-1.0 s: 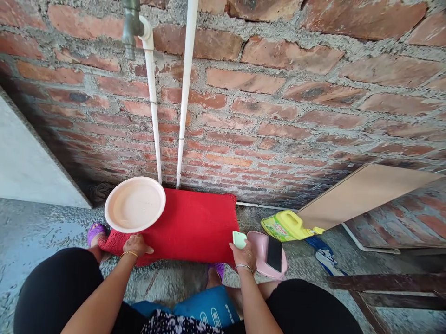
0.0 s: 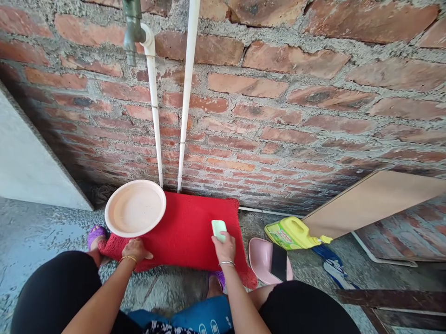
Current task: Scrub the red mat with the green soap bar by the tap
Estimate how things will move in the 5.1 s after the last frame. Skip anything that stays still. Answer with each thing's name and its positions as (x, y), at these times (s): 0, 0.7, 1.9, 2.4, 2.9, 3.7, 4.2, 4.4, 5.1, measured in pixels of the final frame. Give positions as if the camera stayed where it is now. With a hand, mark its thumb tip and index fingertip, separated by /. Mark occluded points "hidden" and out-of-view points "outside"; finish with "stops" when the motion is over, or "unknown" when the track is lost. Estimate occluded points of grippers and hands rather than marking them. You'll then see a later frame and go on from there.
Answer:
green soap bar: (219, 230) (229, 231) (222, 224) (197, 216) (232, 221) (223, 214) (224, 211) (235, 215) (237, 216)
right hand: (218, 235)/(222, 234) (222, 236)/(228, 235) (219, 230)/(223, 228) (196, 223)/(199, 218) (221, 223)/(227, 224) (218, 219)/(222, 220) (218, 216)/(223, 216) (228, 217)/(234, 220) (228, 217)/(233, 220)

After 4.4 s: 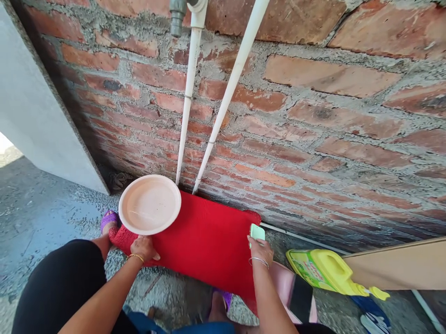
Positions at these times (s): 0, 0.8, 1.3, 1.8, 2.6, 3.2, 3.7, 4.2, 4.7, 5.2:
green soap bar: (257, 234) (259, 235) (203, 209) (223, 213) (232, 214) (239, 214) (210, 227) (200, 236) (189, 246) (202, 256)
left hand: (156, 259)/(148, 240) (156, 259)/(149, 240) (156, 258)/(150, 240) (155, 257)/(149, 240) (156, 257)/(150, 240) (156, 256)/(151, 241) (155, 257)/(149, 241) (156, 258)/(149, 241) (156, 258)/(147, 240) (171, 252)/(168, 247)
right hand: (248, 234)/(254, 239) (247, 233)/(253, 238) (203, 219)/(206, 215) (216, 217)/(221, 217) (225, 218)/(230, 219) (232, 218)/(237, 220) (209, 236)/(212, 233) unknown

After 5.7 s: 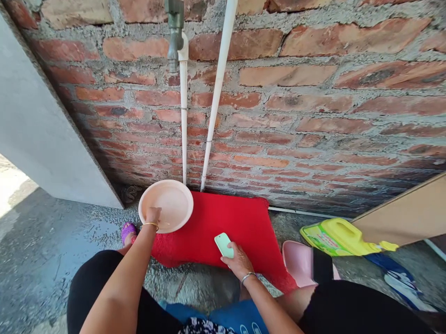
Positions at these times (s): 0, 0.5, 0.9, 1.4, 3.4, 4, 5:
green soap bar: (224, 245) (230, 241) (204, 231) (202, 225) hidden (243, 241) (263, 238)
right hand: (224, 257)/(226, 247) (229, 252)/(232, 243) (204, 243)/(206, 233) (200, 234)/(205, 227) unknown

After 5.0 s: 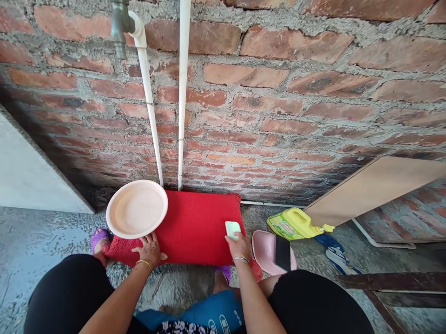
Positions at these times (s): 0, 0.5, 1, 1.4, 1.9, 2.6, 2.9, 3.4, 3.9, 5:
green soap bar: (233, 230) (181, 224) (235, 225) (184, 217) (234, 219) (228, 214) (226, 212) (192, 207) (229, 209) (199, 203)
right hand: (227, 235)/(232, 234) (182, 233)/(184, 226) (223, 226)/(229, 226) (184, 228)/(186, 221) (226, 221)/(232, 222) unknown

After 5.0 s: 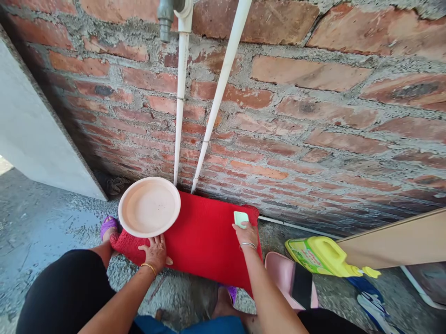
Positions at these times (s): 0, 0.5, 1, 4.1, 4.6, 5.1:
green soap bar: (213, 212) (199, 206) hidden (250, 267) (216, 265) (230, 270)
left hand: (169, 261)/(163, 233) (169, 261)/(163, 233) (169, 261)/(164, 233) (162, 255)/(152, 245) (163, 257)/(153, 245) (153, 244)/(150, 239)

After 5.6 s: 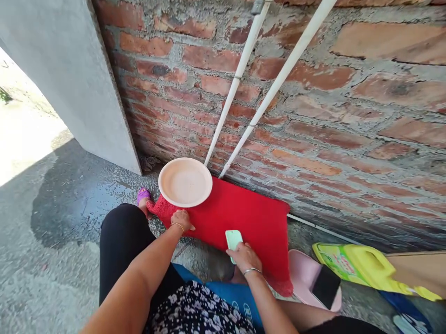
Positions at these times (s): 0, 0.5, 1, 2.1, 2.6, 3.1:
green soap bar: (234, 242) (196, 230) (212, 243) (210, 220) (299, 258) (285, 249)
left hand: (194, 230)/(184, 215) (189, 220)/(184, 215) (186, 218)/(184, 217) (192, 230)/(186, 216) stops
right hand: (228, 250)/(234, 252) (194, 241)/(200, 239) (217, 254)/(216, 247) (209, 231)/(212, 223) (289, 258)/(300, 263) (274, 247)/(281, 250)

